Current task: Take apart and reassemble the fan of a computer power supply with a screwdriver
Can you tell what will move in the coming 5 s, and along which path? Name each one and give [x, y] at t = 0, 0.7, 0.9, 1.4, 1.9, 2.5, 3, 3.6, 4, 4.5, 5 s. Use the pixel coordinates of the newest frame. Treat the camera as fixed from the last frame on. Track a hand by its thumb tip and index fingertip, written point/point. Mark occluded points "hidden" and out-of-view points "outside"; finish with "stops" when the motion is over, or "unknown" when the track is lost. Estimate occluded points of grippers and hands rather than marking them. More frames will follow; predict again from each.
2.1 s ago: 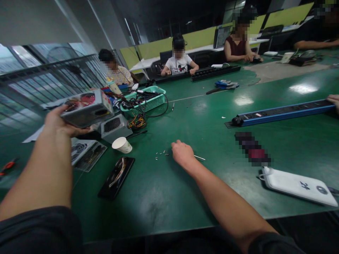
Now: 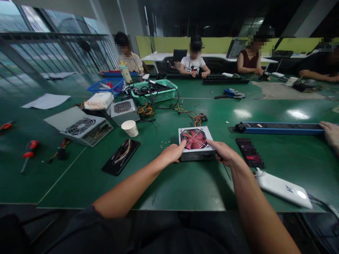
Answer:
silver power supply with red fan: [195, 143] [195, 144] [193, 143] [189, 144] stops
round wire fan grille: [194, 138] [193, 142] [192, 143] [187, 144] [188, 143] [188, 143] [187, 142] [185, 138] [188, 122] [163, 119] [166, 128]
orange and black screwdriver: [223, 159] [217, 152] [216, 150] [212, 151] [218, 126] [200, 136] [200, 132] [205, 130] [211, 124] [215, 115] [201, 116]
left hand: [187, 142]/[184, 156] [175, 147]/[178, 140] [174, 144]/[176, 146] [168, 142]/[170, 144] [168, 141]/[170, 143] [184, 143]/[186, 138] [184, 144]/[186, 137] [181, 128]/[181, 125] [183, 122]/[182, 120] [161, 119]/[162, 117] [163, 129]/[163, 125]
right hand: [206, 139]/[204, 147] [205, 143]/[202, 148] [204, 144]/[200, 147] [198, 146]/[196, 147] [206, 125]/[207, 123] [195, 141]/[197, 138] [193, 137]/[198, 138] [192, 131]/[196, 135] [198, 119]/[202, 121] [208, 107]/[208, 110] [195, 120]/[198, 114]

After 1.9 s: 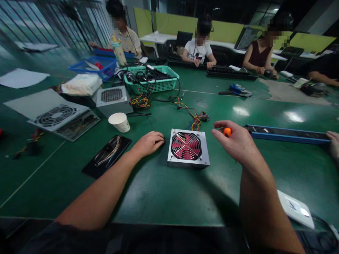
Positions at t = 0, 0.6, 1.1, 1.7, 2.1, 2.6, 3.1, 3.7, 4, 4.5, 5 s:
round wire fan grille: [186, 145] [188, 146] [186, 146] [185, 144] [191, 125] [160, 116] [163, 126] stops
orange and black screwdriver: [227, 132] [202, 139] [202, 136] [209, 135] [219, 129] [226, 119] [208, 118] [198, 133] [195, 141] [194, 140] [195, 138]
left hand: [163, 142]/[166, 143] [183, 148]/[185, 140] [183, 148]/[185, 140] [181, 129]/[180, 124] [184, 123]/[183, 118] [157, 114]/[159, 111] [160, 125]/[160, 120] [171, 123]/[169, 122] [179, 136]/[181, 134] [180, 134]/[180, 134] [176, 142]/[181, 134]
right hand: [212, 130]/[213, 125] [195, 145]/[198, 142] [193, 140]/[199, 142] [194, 134]/[198, 139] [203, 121]/[207, 123] [218, 109]/[218, 111] [199, 123]/[205, 115] [195, 139]/[191, 132] [195, 144]/[189, 140] [194, 143]/[190, 139] [188, 145]/[188, 139]

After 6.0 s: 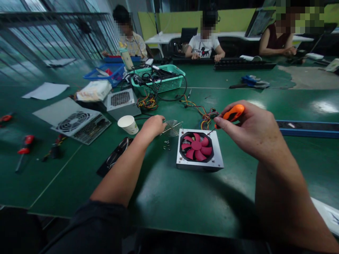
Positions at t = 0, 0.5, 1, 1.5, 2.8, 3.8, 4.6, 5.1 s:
round wire fan grille: [172, 128] [172, 128] [172, 125] [184, 118] [191, 126] [191, 126] [193, 127] [189, 125]
orange and black screwdriver: [228, 116] [230, 116] [229, 119] [223, 134] [207, 134] [208, 131] [210, 132] [206, 129]
left hand: [168, 125]/[167, 121] [168, 131]/[168, 128] [169, 129]/[168, 125] [179, 115]/[179, 111] [188, 122]/[189, 115] stops
right hand: [217, 120]/[223, 118] [220, 119]/[226, 116] [217, 124]/[223, 116] [211, 141]/[216, 132] [200, 137]/[202, 134] [200, 135]/[203, 133] [203, 141]/[208, 132] [199, 130]/[204, 125]

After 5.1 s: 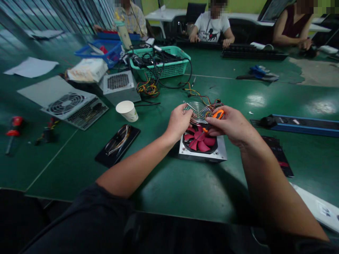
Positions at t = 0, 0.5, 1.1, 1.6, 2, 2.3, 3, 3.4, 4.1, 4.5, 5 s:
orange and black screwdriver: [213, 120] [216, 126] [214, 127] [216, 127] [215, 127] [216, 127] [214, 126] [217, 126] [220, 128] [218, 131] [207, 138]
left hand: [193, 110]/[195, 105] [191, 110]/[192, 102] [192, 109]/[189, 100] [192, 110]/[191, 101] [192, 110]/[191, 102] [191, 110]/[191, 101] [191, 110]/[191, 100] [191, 111]/[191, 101] [192, 111]/[194, 108] stops
right hand: [205, 120]/[211, 115] [210, 122]/[218, 118] [208, 124]/[217, 120] [210, 124]/[217, 117] [208, 125]/[216, 119] [209, 124]/[217, 119] [206, 123]/[214, 119] [210, 125]/[220, 116] [211, 130]/[221, 121] [209, 135]/[216, 127] [203, 140]/[198, 136]

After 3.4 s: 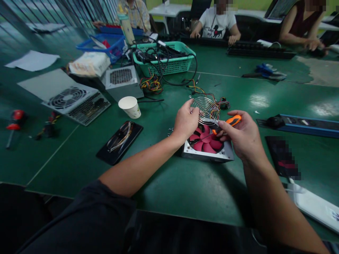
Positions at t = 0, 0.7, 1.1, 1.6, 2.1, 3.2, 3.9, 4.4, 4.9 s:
orange and black screwdriver: [225, 125] [229, 126] [227, 130] [215, 137] [239, 124] [223, 128] [235, 127] [230, 128] [228, 127]
left hand: [197, 108]/[197, 99] [198, 108]/[200, 106] [196, 106]/[199, 105] [196, 105]/[197, 105] [196, 105]/[197, 105] [194, 104]/[196, 104] [195, 104]/[198, 103] [195, 103]/[198, 99] [194, 104]/[196, 98]
right hand: [217, 123]/[228, 114] [220, 129]/[231, 119] [217, 134]/[225, 125] [210, 139]/[205, 135] [227, 127]/[243, 116] [216, 132]/[219, 125] [226, 123]/[237, 121] [223, 122]/[231, 122] [222, 122]/[230, 121]

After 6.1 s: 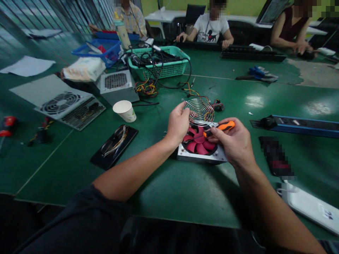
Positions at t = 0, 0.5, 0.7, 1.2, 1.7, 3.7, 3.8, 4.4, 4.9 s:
round wire fan grille: [199, 111] [200, 111] [200, 111] [200, 112] [199, 111] [171, 112] [167, 113] [169, 126] [167, 122]
orange and black screwdriver: [218, 129] [218, 129] [219, 128] [219, 129] [244, 123] [245, 104] [241, 105] [235, 109] [221, 117]
left hand: [189, 107]/[190, 100] [190, 107]/[190, 101] [190, 107]/[191, 101] [190, 108]/[191, 101] [188, 108]/[189, 101] [165, 105]/[169, 104] [162, 105]/[165, 104] [168, 115]/[166, 115] [187, 133]/[189, 116]
right hand: [211, 129]/[220, 123] [213, 127]/[221, 123] [213, 126]/[221, 123] [213, 126]/[221, 123] [242, 118]/[244, 115] [231, 108]/[241, 100] [227, 111]/[237, 101] [223, 117]/[229, 108] [213, 125]/[214, 117]

